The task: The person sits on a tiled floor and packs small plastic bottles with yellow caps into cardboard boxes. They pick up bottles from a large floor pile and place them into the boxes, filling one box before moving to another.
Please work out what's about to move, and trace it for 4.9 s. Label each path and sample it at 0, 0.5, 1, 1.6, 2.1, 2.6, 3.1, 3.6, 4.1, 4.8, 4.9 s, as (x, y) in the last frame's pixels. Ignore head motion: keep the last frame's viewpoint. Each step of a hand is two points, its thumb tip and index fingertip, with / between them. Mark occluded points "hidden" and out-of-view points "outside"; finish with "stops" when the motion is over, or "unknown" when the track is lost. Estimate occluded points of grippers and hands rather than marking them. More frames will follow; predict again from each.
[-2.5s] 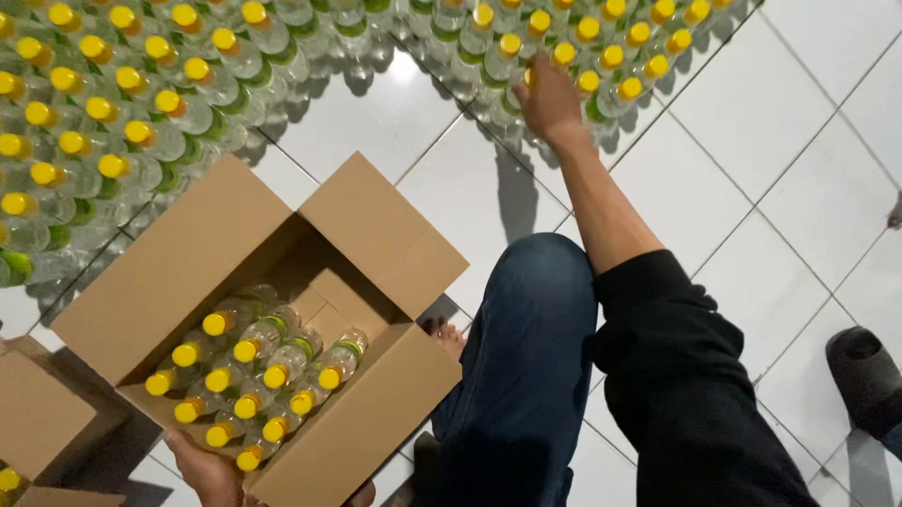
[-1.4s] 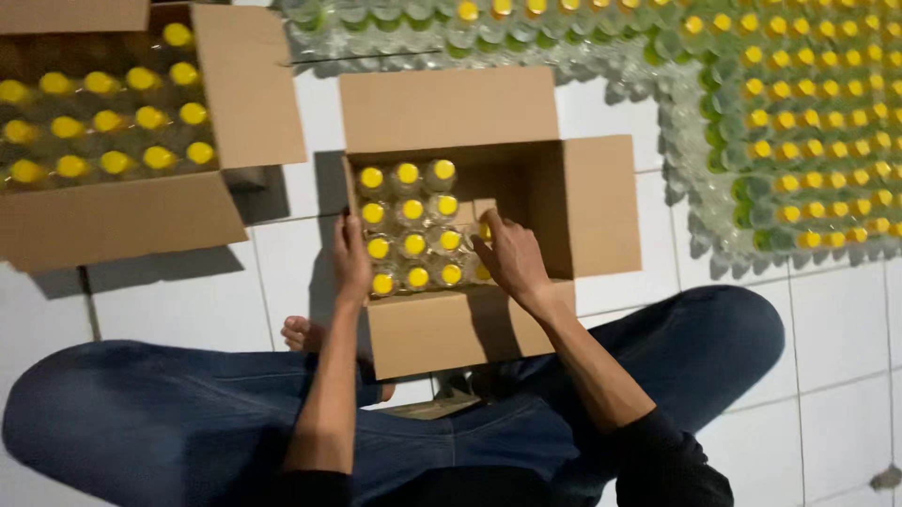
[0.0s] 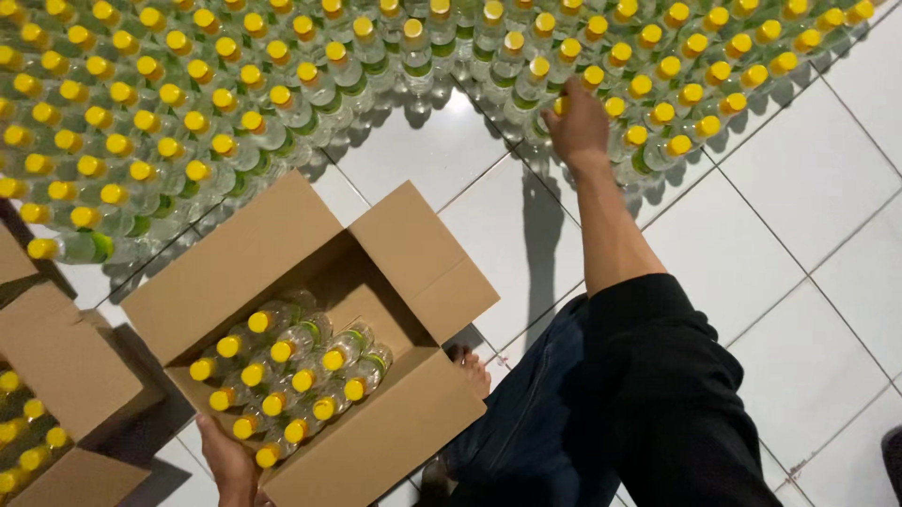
small clear bottle with yellow cap: (554, 115) (553, 88) (297, 333) (313, 331) stops
small clear bottle with yellow cap: hidden hidden hidden hidden (528, 85) (532, 76) (284, 314) (299, 308) (291, 302) stops
left hand: (200, 418)/(225, 398) (216, 418)/(237, 412) (196, 429)/(219, 412) (203, 421)/(225, 410) (195, 427)/(219, 417) (215, 429)/(223, 408) (189, 431)/(209, 411) (191, 431)/(214, 416) (202, 427)/(224, 412) (198, 428)/(211, 412) (200, 426)/(210, 414)
right hand: (544, 111)/(560, 97) (546, 81)/(567, 69) (301, 339)/(296, 319) (337, 257)/(338, 238) (512, 93)/(537, 60) (529, 61)/(543, 47) (282, 318)/(275, 295) (295, 322)/(281, 299) (528, 143)/(515, 119) (606, 164)/(626, 152) (604, 162)/(621, 149)

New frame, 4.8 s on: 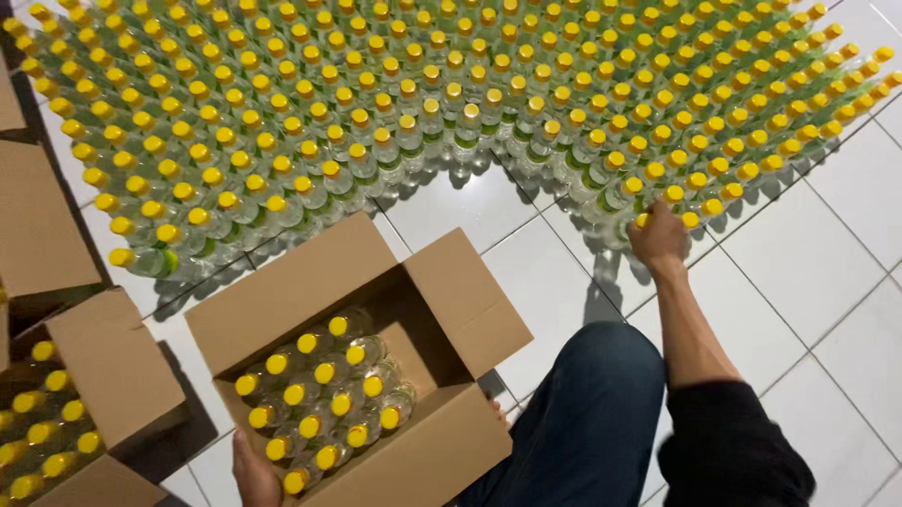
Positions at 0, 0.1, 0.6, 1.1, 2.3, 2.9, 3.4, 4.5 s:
small clear bottle with yellow cap: (631, 227) (630, 223) (415, 346) (413, 375) (420, 387) stops
small clear bottle with yellow cap: hidden hidden hidden hidden hidden (622, 194) (452, 298) (396, 363)
left hand: (236, 434)/(245, 424) (238, 433)/(243, 426) (233, 428)/(251, 416) (231, 429)/(250, 417) (248, 408)/(254, 403) (231, 428)/(244, 428) (245, 430)/(262, 436) (248, 441)/(256, 441)
right hand: (631, 222)/(647, 214) (632, 218)/(646, 209) (433, 353)/(417, 332) (415, 378)/(413, 376) (624, 192)/(648, 173) (627, 194)/(634, 185) (456, 312)/(470, 295) (522, 179)/(531, 167)

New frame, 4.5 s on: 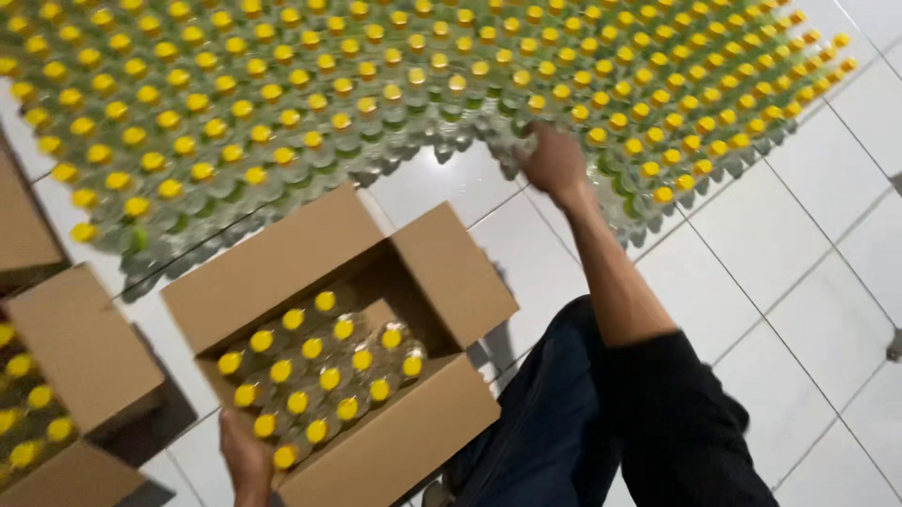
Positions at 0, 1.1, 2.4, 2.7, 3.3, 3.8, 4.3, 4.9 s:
small clear bottle with yellow cap: hidden (569, 128) (370, 305) stops
small clear bottle with yellow cap: hidden hidden hidden (528, 115) (497, 112) (346, 282) (358, 282) (352, 276)
left hand: (240, 420)/(248, 419) (229, 410)/(255, 404) (224, 418)/(238, 405) (221, 415)/(232, 417) (236, 415)/(249, 410) (225, 406)/(233, 401) (225, 412)/(233, 399) (228, 396)/(242, 394)
right hand: (513, 154)/(522, 142) (587, 125)/(605, 112) (483, 125)/(495, 109) (519, 111)/(531, 104) (491, 107)/(506, 99) (350, 296)/(337, 272) (350, 294)/(350, 281) (440, 86)/(447, 76)

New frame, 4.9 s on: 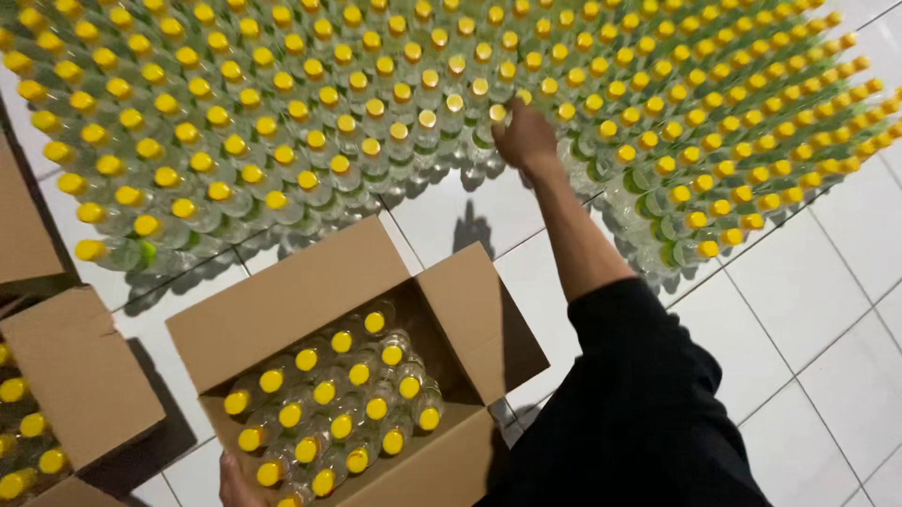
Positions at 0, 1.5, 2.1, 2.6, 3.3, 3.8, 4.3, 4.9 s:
small clear bottle with yellow cap: (495, 130) (431, 406) (452, 390) stops
small clear bottle with yellow cap: hidden hidden hidden hidden (627, 177) (439, 350) stops
right hand: (492, 125)/(500, 113) (433, 419)/(442, 396) (456, 378)/(455, 382) (603, 169)/(618, 157) (626, 172)/(644, 166) (457, 370)/(463, 338) (444, 358)/(431, 343) (463, 261)/(475, 242)

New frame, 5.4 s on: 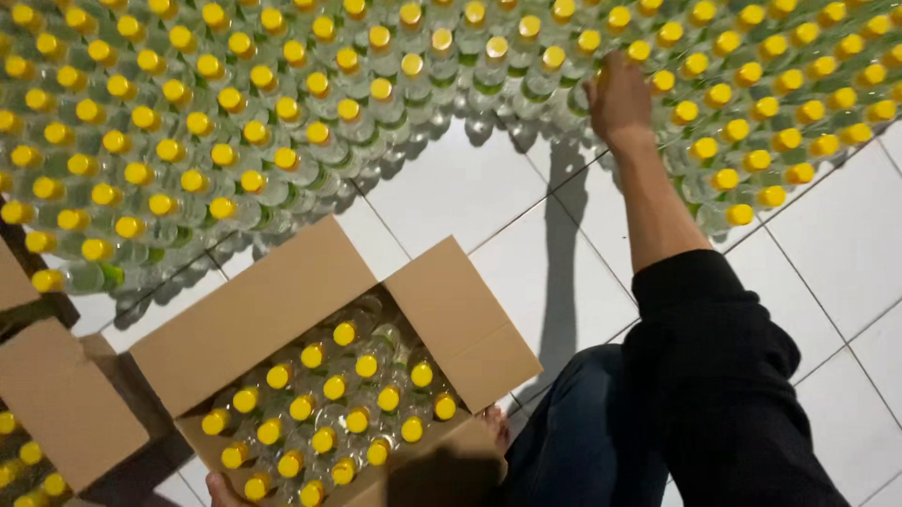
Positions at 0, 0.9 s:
small clear bottle with yellow cap: (589, 93) (354, 387)
left hand: (210, 482)/(229, 456) (224, 459)/(244, 444)
right hand: (583, 86)/(598, 72) (364, 407)/(370, 375)

